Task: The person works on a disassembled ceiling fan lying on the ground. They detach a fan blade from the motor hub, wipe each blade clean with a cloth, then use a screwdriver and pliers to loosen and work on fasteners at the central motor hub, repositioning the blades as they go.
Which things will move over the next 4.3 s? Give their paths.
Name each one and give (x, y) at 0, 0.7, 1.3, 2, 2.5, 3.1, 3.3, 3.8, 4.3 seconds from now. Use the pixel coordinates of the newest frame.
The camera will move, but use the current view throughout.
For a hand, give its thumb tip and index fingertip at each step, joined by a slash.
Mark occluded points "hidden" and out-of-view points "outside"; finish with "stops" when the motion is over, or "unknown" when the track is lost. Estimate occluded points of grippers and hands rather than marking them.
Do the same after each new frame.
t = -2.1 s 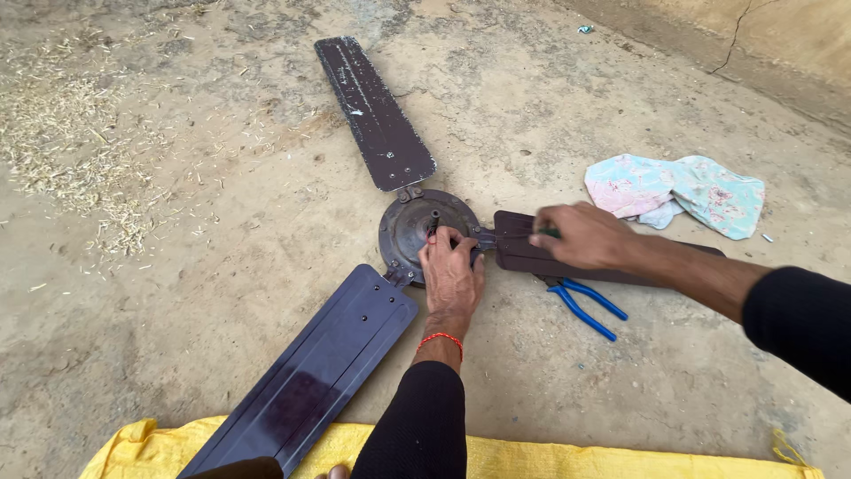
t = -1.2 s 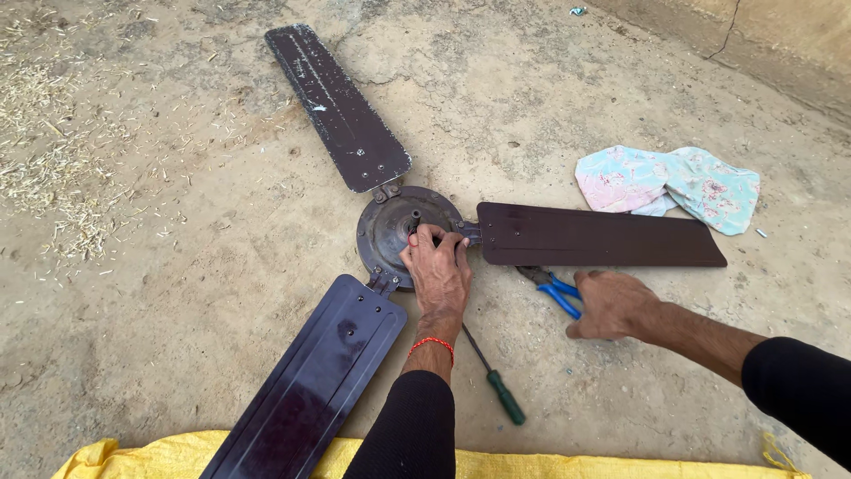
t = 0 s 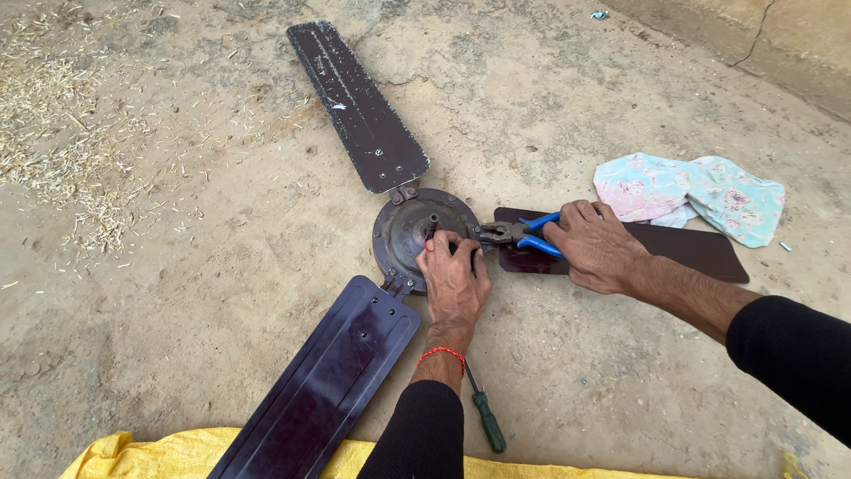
left hand: (480, 256)/(476, 247) (482, 260)/(477, 253) (482, 260)/(478, 254) (458, 223)/(408, 201) (433, 224)/(418, 205) stops
right hand: (582, 259)/(560, 240) (577, 239)/(555, 222) (563, 247)/(555, 239) (564, 228)/(544, 218) (554, 238)/(548, 233) (567, 253)/(550, 240) (571, 254)/(566, 251) (562, 248)/(554, 241) (558, 243)/(559, 240)

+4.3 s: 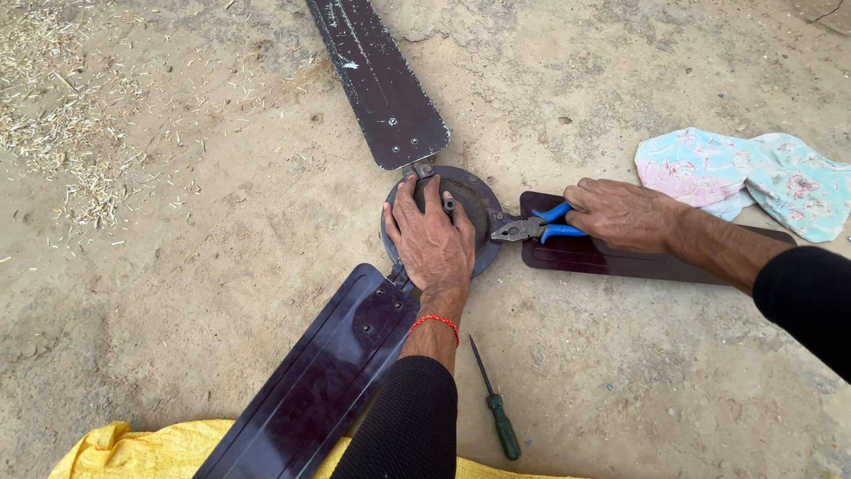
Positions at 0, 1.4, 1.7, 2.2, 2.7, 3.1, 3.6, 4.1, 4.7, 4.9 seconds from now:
blue-handled pliers: (540, 228) (539, 255) (530, 257) (529, 252) (498, 166) (468, 172) (470, 164) (463, 178) (463, 169) (464, 171)
left hand: (448, 197)/(433, 178) (451, 196)/(432, 175) (454, 198)/(433, 175) (464, 194)/(410, 171) (461, 194)/(399, 171) stops
right hand: (587, 226)/(588, 222) (593, 297)/(585, 283) (571, 305)/(572, 292) (567, 307)/(568, 295) (555, 206)/(533, 183) (524, 210)/(499, 183) (531, 187)/(501, 169) (516, 221)/(502, 199) (519, 188)/(496, 176) (517, 193)/(499, 177)

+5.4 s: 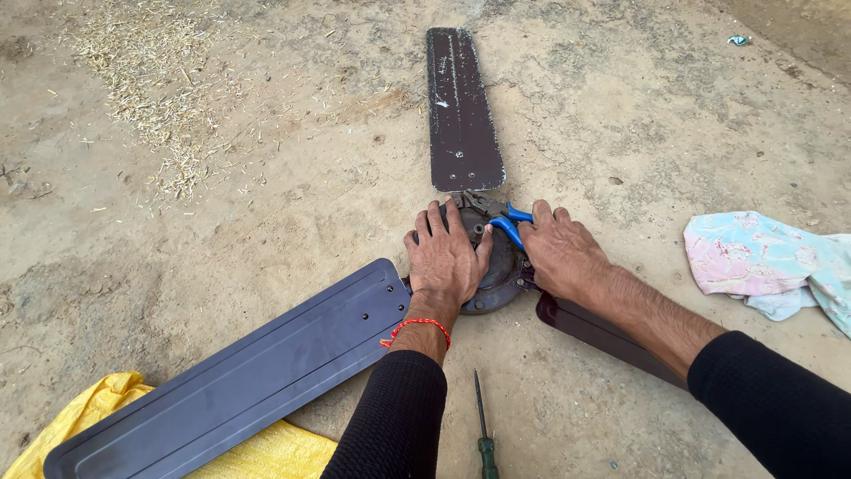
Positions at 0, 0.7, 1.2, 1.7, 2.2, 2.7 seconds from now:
blue-handled pliers: (503, 217) (513, 208) (512, 214) (518, 212) (583, 224) (584, 230)
pastel floral cloth: (779, 263) (779, 263) (779, 263) (779, 263) (779, 263) (824, 277)
right hand: (548, 258)/(536, 239) (573, 236)/(553, 206) (572, 251)/(557, 218) (577, 247)/(559, 209) (617, 277)/(610, 223) (719, 272)/(754, 248)

